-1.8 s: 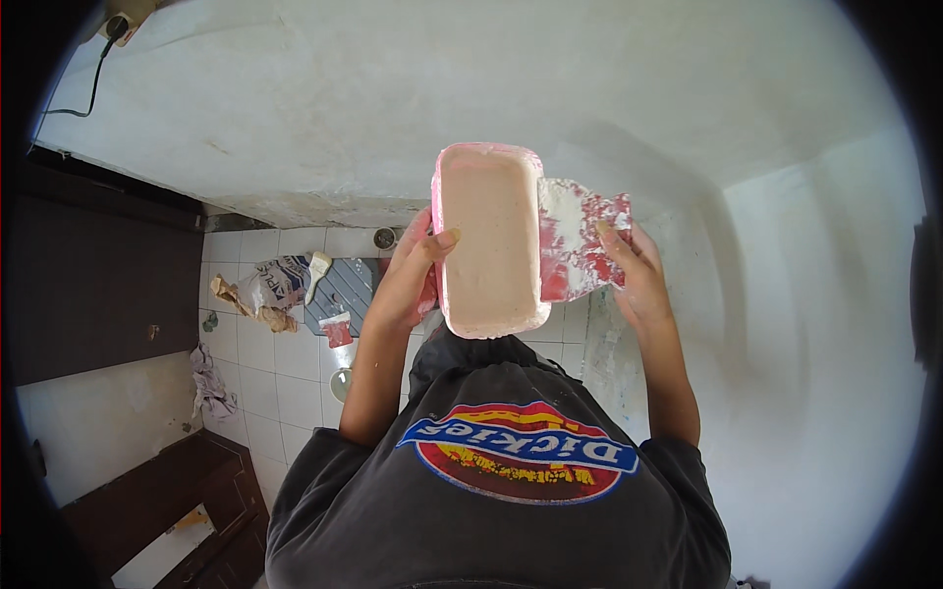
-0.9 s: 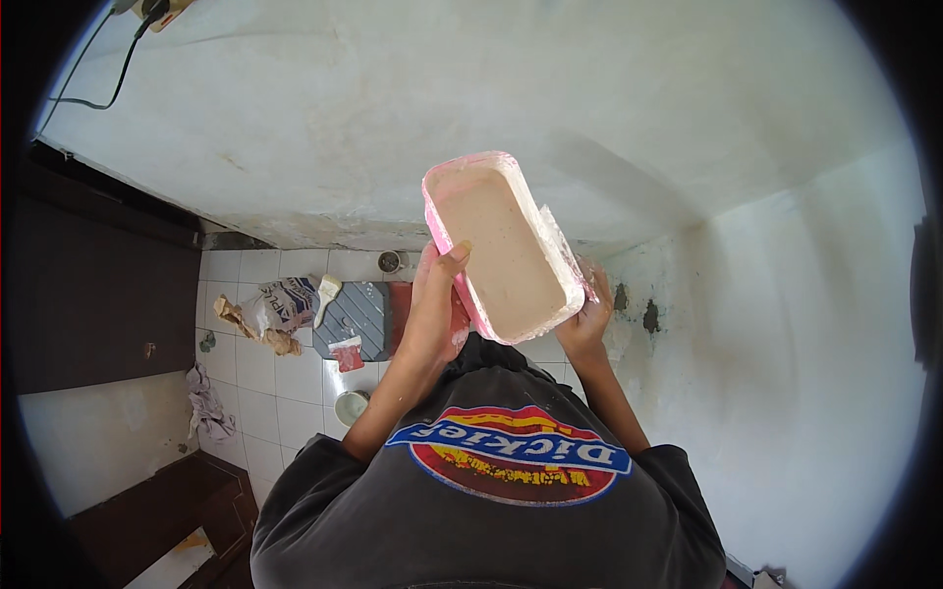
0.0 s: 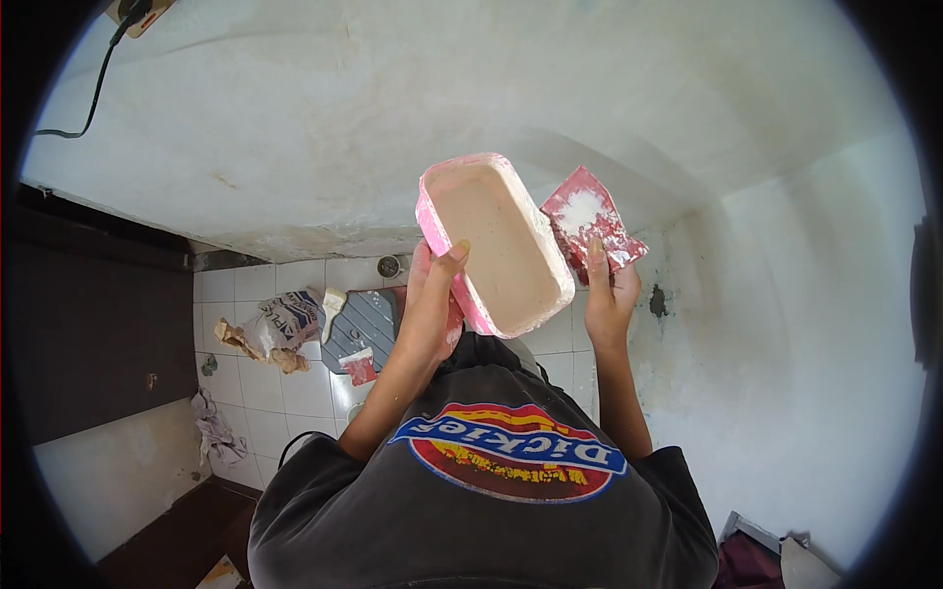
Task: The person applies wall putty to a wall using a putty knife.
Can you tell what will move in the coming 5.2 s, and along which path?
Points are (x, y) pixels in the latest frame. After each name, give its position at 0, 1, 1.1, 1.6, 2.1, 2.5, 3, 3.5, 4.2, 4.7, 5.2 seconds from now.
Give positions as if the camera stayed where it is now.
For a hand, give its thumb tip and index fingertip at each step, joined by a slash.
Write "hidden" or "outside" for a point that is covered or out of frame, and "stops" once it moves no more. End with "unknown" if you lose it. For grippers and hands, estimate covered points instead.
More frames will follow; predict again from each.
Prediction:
pink plastic putty tub: (494, 244) (494, 241) (497, 243) (503, 266) (500, 269) (503, 265) (509, 255) (503, 241) (509, 223) (506, 226) (507, 233)
red putty knife: (592, 224) (590, 258) (601, 244) (587, 225) (584, 248) (575, 272) (548, 304) (537, 228) (536, 208) (522, 205) (525, 208)
left hand: (459, 243)/(460, 224) (464, 239)/(458, 219) (465, 239)/(459, 218) (491, 242)/(477, 213) (495, 235)/(482, 218) (502, 233)/(490, 222) (503, 231)/(491, 223) (481, 250)/(482, 222) (489, 239)/(491, 204) (488, 239)/(485, 208) (490, 244)/(489, 213)
right hand: (596, 248)/(587, 234) (592, 275)/(582, 257) (621, 257)/(614, 243) (607, 199)/(605, 190) (591, 220)/(593, 219) (578, 249)/(573, 248) (551, 276)/(540, 273) (559, 242)/(565, 221) (550, 235)/(550, 211) (542, 225)/(543, 210) (538, 231)/(542, 211)

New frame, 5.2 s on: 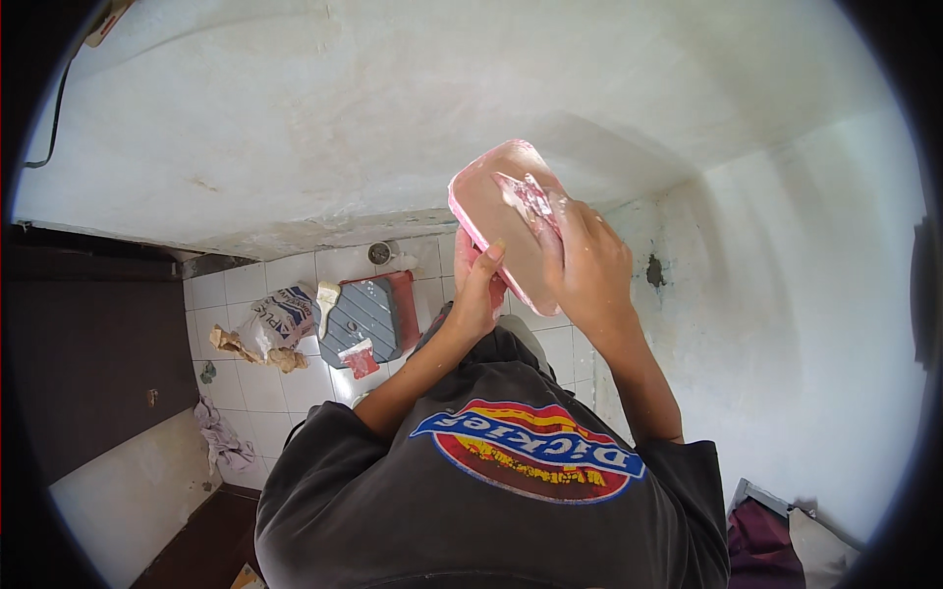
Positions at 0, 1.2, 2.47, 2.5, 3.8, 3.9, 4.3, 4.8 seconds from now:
pink plastic putty tub: (510, 227) hidden (514, 246) (514, 245) (535, 258) (541, 259) (569, 267) (608, 244)
red putty knife: (530, 205) (527, 205) (528, 222) (525, 222) (553, 254) (562, 255) (619, 252) (675, 233)
right hand: (544, 227)/(547, 208) (543, 228)/(546, 199) (545, 241)/(552, 227) (542, 243)/(549, 229) (558, 258)/(558, 240) (569, 256)/(565, 242) (639, 241)/(636, 240) (682, 243)/(687, 227)

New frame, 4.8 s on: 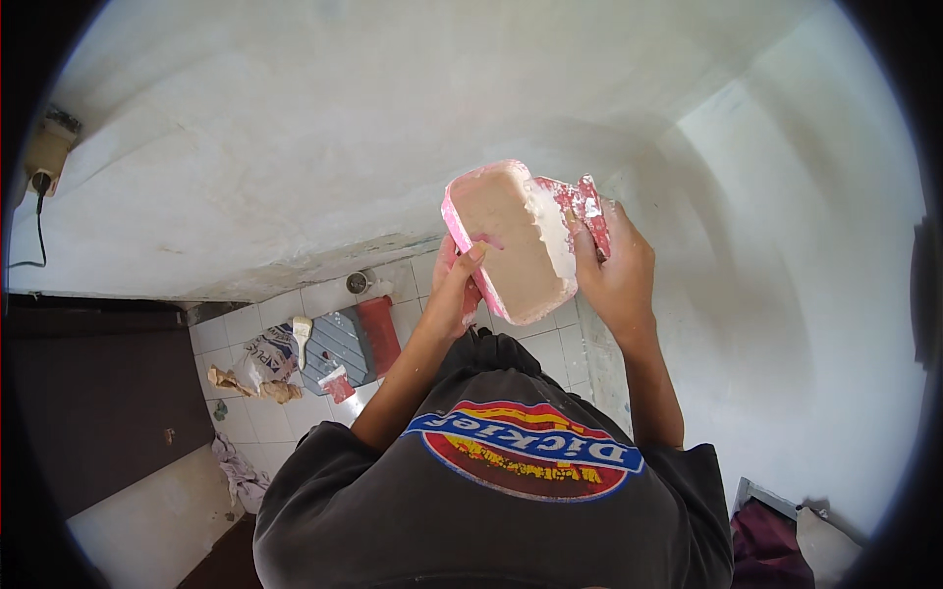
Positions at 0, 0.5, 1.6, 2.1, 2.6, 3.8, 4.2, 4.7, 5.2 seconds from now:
pink plastic putty tub: (508, 241) (520, 206) (566, 193) (567, 193) (564, 211) (531, 206) (541, 205) (543, 203) (568, 193)
red putty knife: (569, 214) (576, 179) (634, 212) (665, 168) outside (680, 42) (715, 20) (686, 54) (684, 74)
left hand: (478, 243)/(479, 223) (490, 204)/(492, 190) (541, 152)/(559, 170) (530, 166)/(546, 177) (523, 193)/(544, 193) (496, 182)/(512, 186) (505, 180)/(524, 183) (507, 174)/(522, 173) (540, 172)/(538, 166)
right hand: (579, 223)/(585, 203) (583, 193)/(585, 175) (659, 230)/(653, 215) (675, 182)/(669, 173) (773, 22)/(774, 2) (684, 72)/(695, 39) (709, 62)/(722, 33) (696, 86)/(701, 56) (701, 103)/(701, 82)

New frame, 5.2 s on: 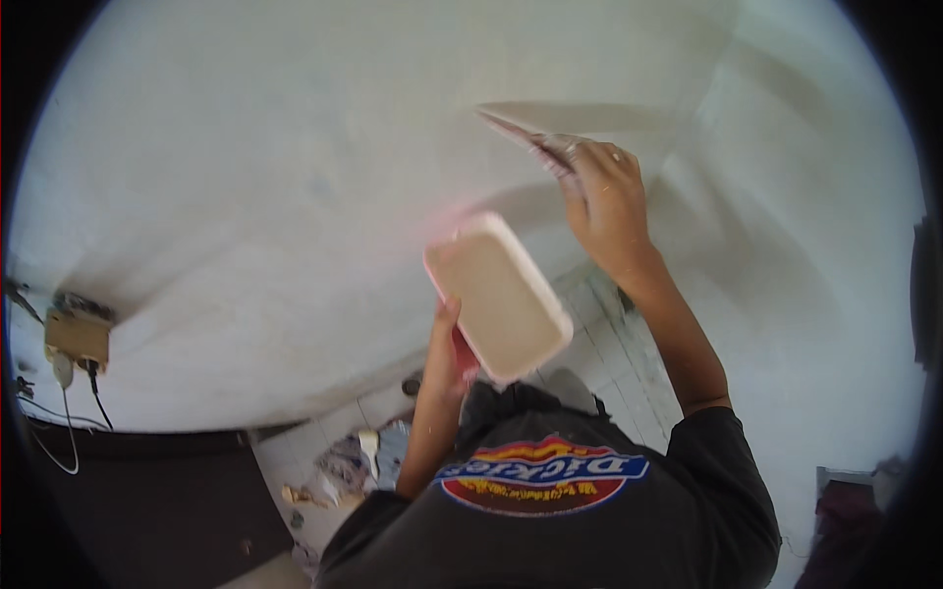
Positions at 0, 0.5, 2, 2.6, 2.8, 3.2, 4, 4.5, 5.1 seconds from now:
pink plastic putty tub: (498, 297) (506, 284) (492, 286) (491, 289) (491, 289) (490, 289) (471, 307) (467, 302) (485, 295)
red putty knife: (530, 141) (527, 262) (488, 255) (480, 258) (481, 262) (487, 261) (582, 246) outside outside
left hand: (454, 296)/(470, 277) (491, 295)/(482, 270) (465, 294)/(478, 273) (467, 295)/(474, 273) unknown
right hand: (566, 160)/(552, 138) (545, 282)/(543, 267) (502, 268)/(503, 249) (496, 273)/(495, 249) (495, 275)/(492, 251) (502, 268)/(503, 249) (600, 227)/(598, 215) outside outside

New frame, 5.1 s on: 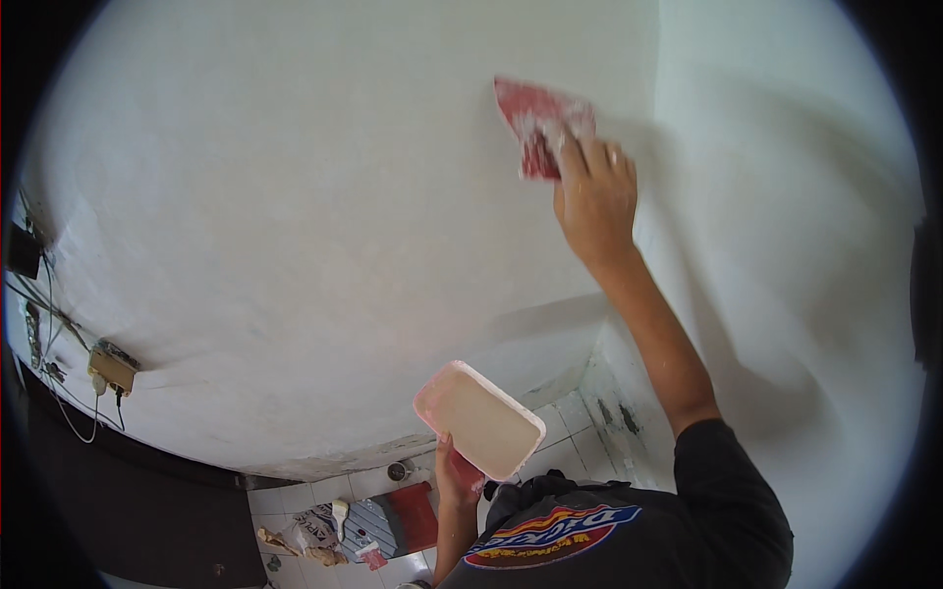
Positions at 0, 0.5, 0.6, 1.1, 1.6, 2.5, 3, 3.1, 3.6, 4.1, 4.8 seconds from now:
pink plastic putty tub: (479, 421) (478, 428) (477, 429) (466, 441) (458, 446) (464, 431) (456, 444) (460, 445) (453, 444) (467, 451) (453, 453)
red putty knife: (542, 122) (536, 80) (520, 135) (543, 202) (531, 229) (490, 419) (464, 431) (464, 436) (468, 429) (486, 430) (516, 420)
left hand: (445, 433)/(462, 413) (442, 438)/(459, 419) (440, 439)/(460, 421) (434, 450)/(446, 430) (426, 452)/(439, 433) (437, 444)/(439, 414) (438, 454)/(443, 430) (439, 456)/(443, 432) (439, 453)/(438, 431) (436, 451)/(443, 436) (415, 454)/(430, 439)
right hand: (567, 174)/(549, 134) (561, 119)/(553, 83) (548, 171)/(536, 142) (569, 232)/(564, 211) (563, 263)/(556, 246) (498, 421)/(515, 404) (475, 445)/(478, 425) (475, 445)/(480, 427) (479, 445)/(482, 427) (491, 426)/(507, 418) (518, 407)/(521, 402)

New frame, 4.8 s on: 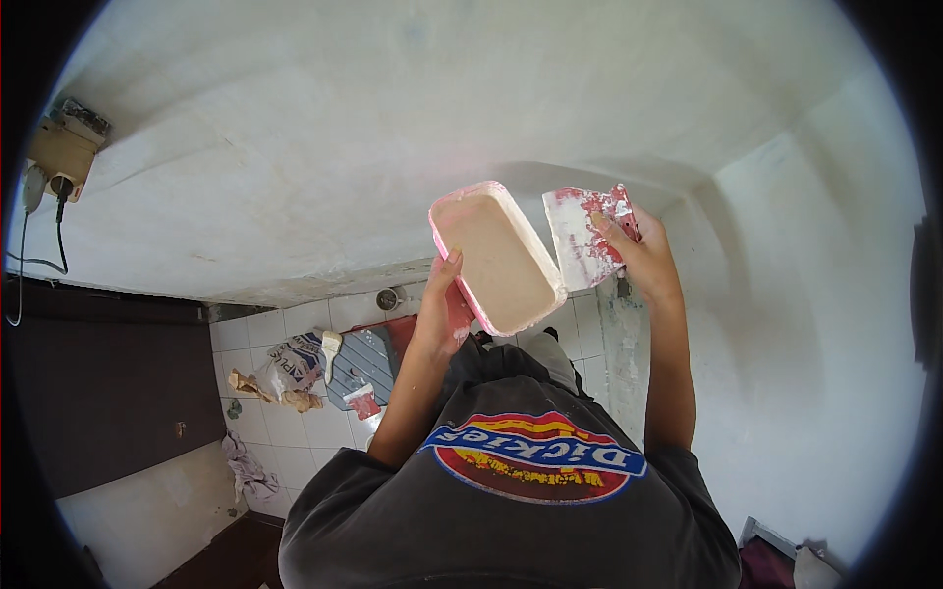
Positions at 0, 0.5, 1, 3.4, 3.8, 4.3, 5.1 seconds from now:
red putty knife: (588, 233) (608, 206) outside (631, 32) outside outside outside
right hand: (598, 216)/(596, 214) (631, 204)/(621, 192) (790, 39)/(805, 13) (658, 64)/(656, 22) (714, 23)/outside (728, 38)/outside (719, 31)/outside

